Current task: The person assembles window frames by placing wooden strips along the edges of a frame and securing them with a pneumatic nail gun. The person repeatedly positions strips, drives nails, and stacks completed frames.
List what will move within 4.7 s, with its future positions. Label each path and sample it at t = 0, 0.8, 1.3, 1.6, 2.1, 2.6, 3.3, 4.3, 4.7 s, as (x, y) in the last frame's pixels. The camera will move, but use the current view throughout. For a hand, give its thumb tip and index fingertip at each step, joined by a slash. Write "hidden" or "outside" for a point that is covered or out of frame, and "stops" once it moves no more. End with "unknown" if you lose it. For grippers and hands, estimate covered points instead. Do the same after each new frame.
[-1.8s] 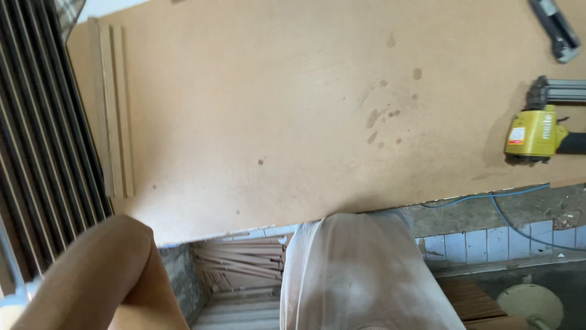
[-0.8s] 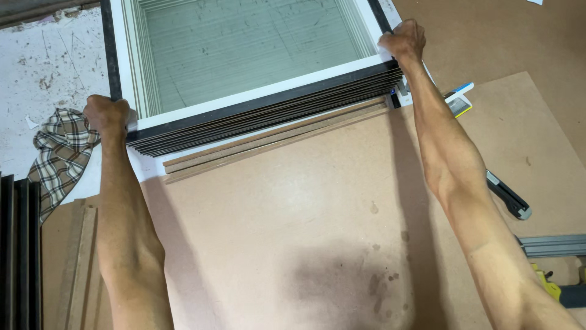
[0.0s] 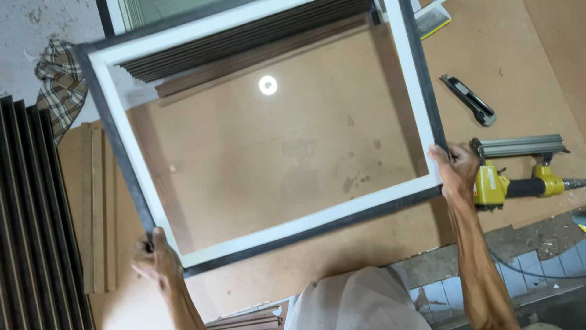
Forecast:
black and white glazed frame: (270, 128) (292, 184) (294, 177) stops
yellow pneumatic nail gun: (511, 177) (511, 177) (511, 177) (511, 177) (511, 177) (517, 175) (513, 166) (475, 158) (426, 104)
long wooden strip: (266, 64) (266, 64) (266, 64) (266, 64) (266, 64) (267, 60) (273, 101) (275, 94) (269, 98)
left hand: (158, 229)/(159, 245) (214, 245)/(199, 231) (295, 125)/(292, 105) (301, 114)/(297, 93) (269, 96)/(266, 80) (262, 65)/(261, 57) (270, 109)/(271, 100) (287, 90)/(296, 81) (298, 94)/(299, 93)
right hand: (431, 149)/(436, 149) (434, 215)/(448, 208) (444, 215)/(458, 210) (443, 213)/(454, 208) (526, 185)/(525, 184) (539, 168)/(542, 167) (520, 172)/(528, 174) (487, 149)/(499, 145) (430, 117)/(443, 108)

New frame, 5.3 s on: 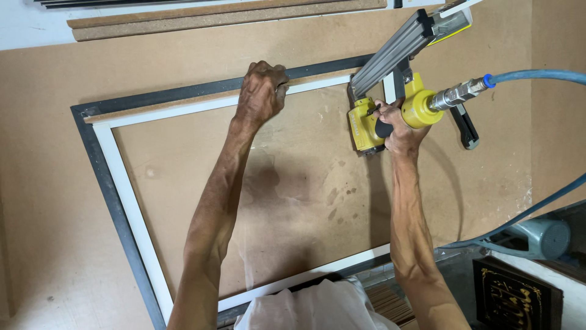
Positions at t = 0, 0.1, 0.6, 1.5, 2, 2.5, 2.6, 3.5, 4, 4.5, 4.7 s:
yellow pneumatic nail gun: (392, 105) (392, 105) (391, 111) (339, 115) (318, 134) (225, 127) (222, 124) (332, 181) (477, 206) (466, 191) (466, 190)
long wooden strip: (240, 93) (240, 93) (242, 94) (248, 87) (239, 84) (257, 76) (261, 76) (284, 59) stops
left hand: (285, 87)/(286, 82) (285, 86)/(286, 82) (284, 85)/(285, 83) (283, 76)/(292, 74) (185, 89)/(182, 75) (169, 91)/(181, 87) (177, 89)/(187, 87) (174, 97)/(172, 88) (278, 72)/(249, 54) (287, 68)/(251, 75) (285, 76)/(250, 76)
right hand: (389, 111)/(396, 102) (390, 109)/(396, 103) (386, 114)/(391, 115) (336, 122)/(344, 112) (316, 143)/(323, 133) (219, 128)/(224, 122) (218, 127)/(223, 123) (334, 188)/(341, 186) (479, 202)/(483, 203) (459, 193)/(469, 193) (462, 194)/(468, 196)

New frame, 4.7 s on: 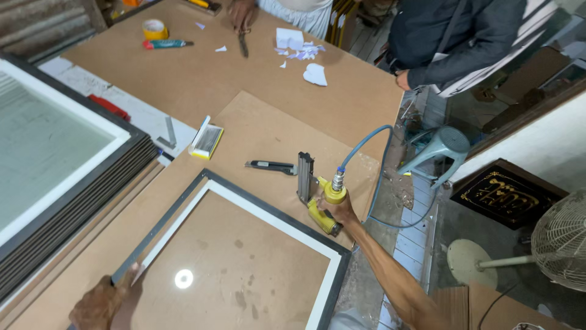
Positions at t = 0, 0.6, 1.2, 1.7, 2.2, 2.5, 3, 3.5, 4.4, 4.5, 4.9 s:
yellow pneumatic nail gun: (320, 197) (306, 194) (305, 194) (305, 185) (303, 186) (306, 183) (303, 189) (300, 191) (258, 196) (248, 204) (159, 271)
short wooden strip: outside outside outside outside outside outside outside (160, 251) outside outside outside
left hand: (138, 262)/(119, 286) (149, 261)/(117, 270) (129, 281)/(96, 282) outside outside outside (137, 293)/(126, 291) (174, 323)/(168, 324) outside outside outside
right hand: (320, 202)/(324, 200) (306, 201)/(308, 196) (300, 198)/(306, 193) (300, 180)/(307, 179) (295, 173)/(299, 163) (304, 181)/(307, 175) (296, 193)/(297, 184) (295, 200)/(294, 196) (269, 194)/(269, 189) (261, 204)/(259, 200) (181, 266)/(170, 265)

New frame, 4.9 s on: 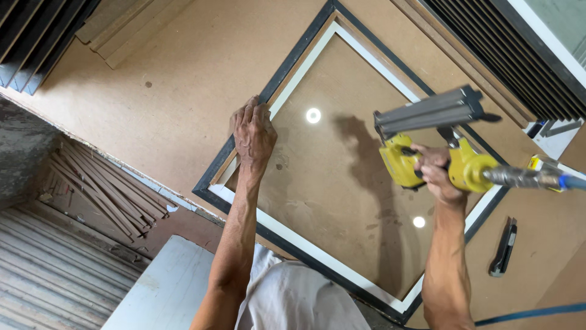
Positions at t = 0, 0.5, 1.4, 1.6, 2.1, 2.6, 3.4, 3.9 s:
yellow pneumatic nail gun: (428, 148) (373, 58) (358, 78) (337, 98) (337, 99) (298, 153) (287, 167) (452, 281)
short wooden strip: (273, 99) (278, 102) (278, 104) (278, 102) (277, 104) (272, 103) (275, 98) (267, 86)
left hand: (265, 114)/(264, 105) (267, 119)/(265, 112) (266, 119)/(266, 110) (267, 118)/(266, 107) (267, 118)/(266, 108) (237, 156)/(233, 143) (233, 160)/(230, 149) (220, 147)/(215, 140)
right hand: (428, 169)/(437, 161) (378, 75)/(383, 68) (359, 98)/(363, 94) (337, 119)/(346, 120) (342, 121)/(345, 119) (301, 169)/(309, 173) (295, 182)/(303, 186) (458, 290)/(456, 291)

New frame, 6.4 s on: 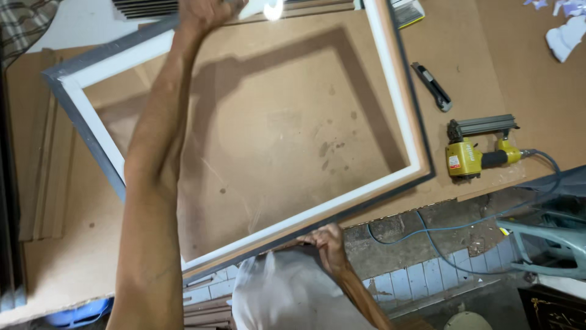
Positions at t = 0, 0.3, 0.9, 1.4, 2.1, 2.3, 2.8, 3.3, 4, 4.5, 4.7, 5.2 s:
black and white glazed frame: (243, 119) (276, 142) (293, 138) (280, 138) stops
yellow pneumatic nail gun: (482, 151) (482, 151) (482, 151) (479, 148) (480, 128) (480, 127) (471, 126) (392, 60) (375, 49) (366, 52) (333, 61) (312, 58)
short wooden strip: (403, 82) (392, 109) stops
long wooden strip: (247, 16) (247, 16) (247, 16) (249, 22) (266, 63) (267, 65) (266, 65) (265, 68) stops
right hand: (320, 232)/(320, 231) (325, 241)/(323, 242) (490, 163)/(488, 166) (500, 148)/(501, 149) (493, 143)/(497, 143) (491, 145)/(494, 141) (479, 146)/(484, 142) (398, 83)/(403, 78) (386, 71)/(387, 73) (376, 77)/(378, 78) (345, 83)/(348, 76) (328, 80)/(332, 81)

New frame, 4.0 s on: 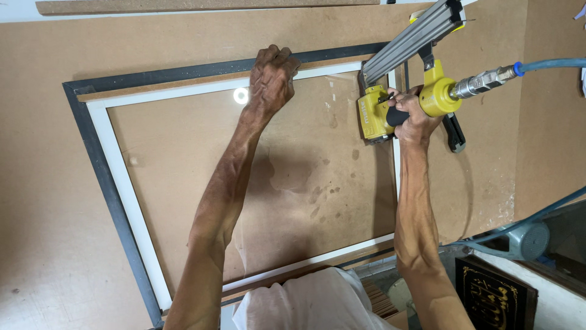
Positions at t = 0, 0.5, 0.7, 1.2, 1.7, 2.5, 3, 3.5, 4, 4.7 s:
yellow pneumatic nail gun: (405, 92) (393, 98) (348, 105) (319, 103) (291, 132) (162, 135) (179, 136) (191, 122) (188, 116) (184, 126)
long wooden strip: (243, 76) (242, 75) (247, 73) (246, 71) (246, 68) (245, 69) (246, 64) stops
short wooden strip: outside outside outside outside outside outside outside outside (13, 229) (122, 206)
left hand: (291, 68)/(295, 64) (292, 67)/(296, 63) (283, 66)/(288, 64) (266, 64)/(275, 59) (241, 62)/(243, 57) (180, 81)/(187, 75) (178, 80)/(186, 70) outside (39, 215)/(20, 204) (136, 199)/(124, 190)
right hand: (405, 100)/(407, 103) (392, 107)/(395, 110) (352, 112)/(358, 104) (333, 109)/(338, 112) (301, 123)/(309, 113) (229, 125)/(232, 129) (238, 128)/(245, 121) (227, 104)/(235, 74) (188, 96)/(192, 85) (193, 111)/(195, 107)

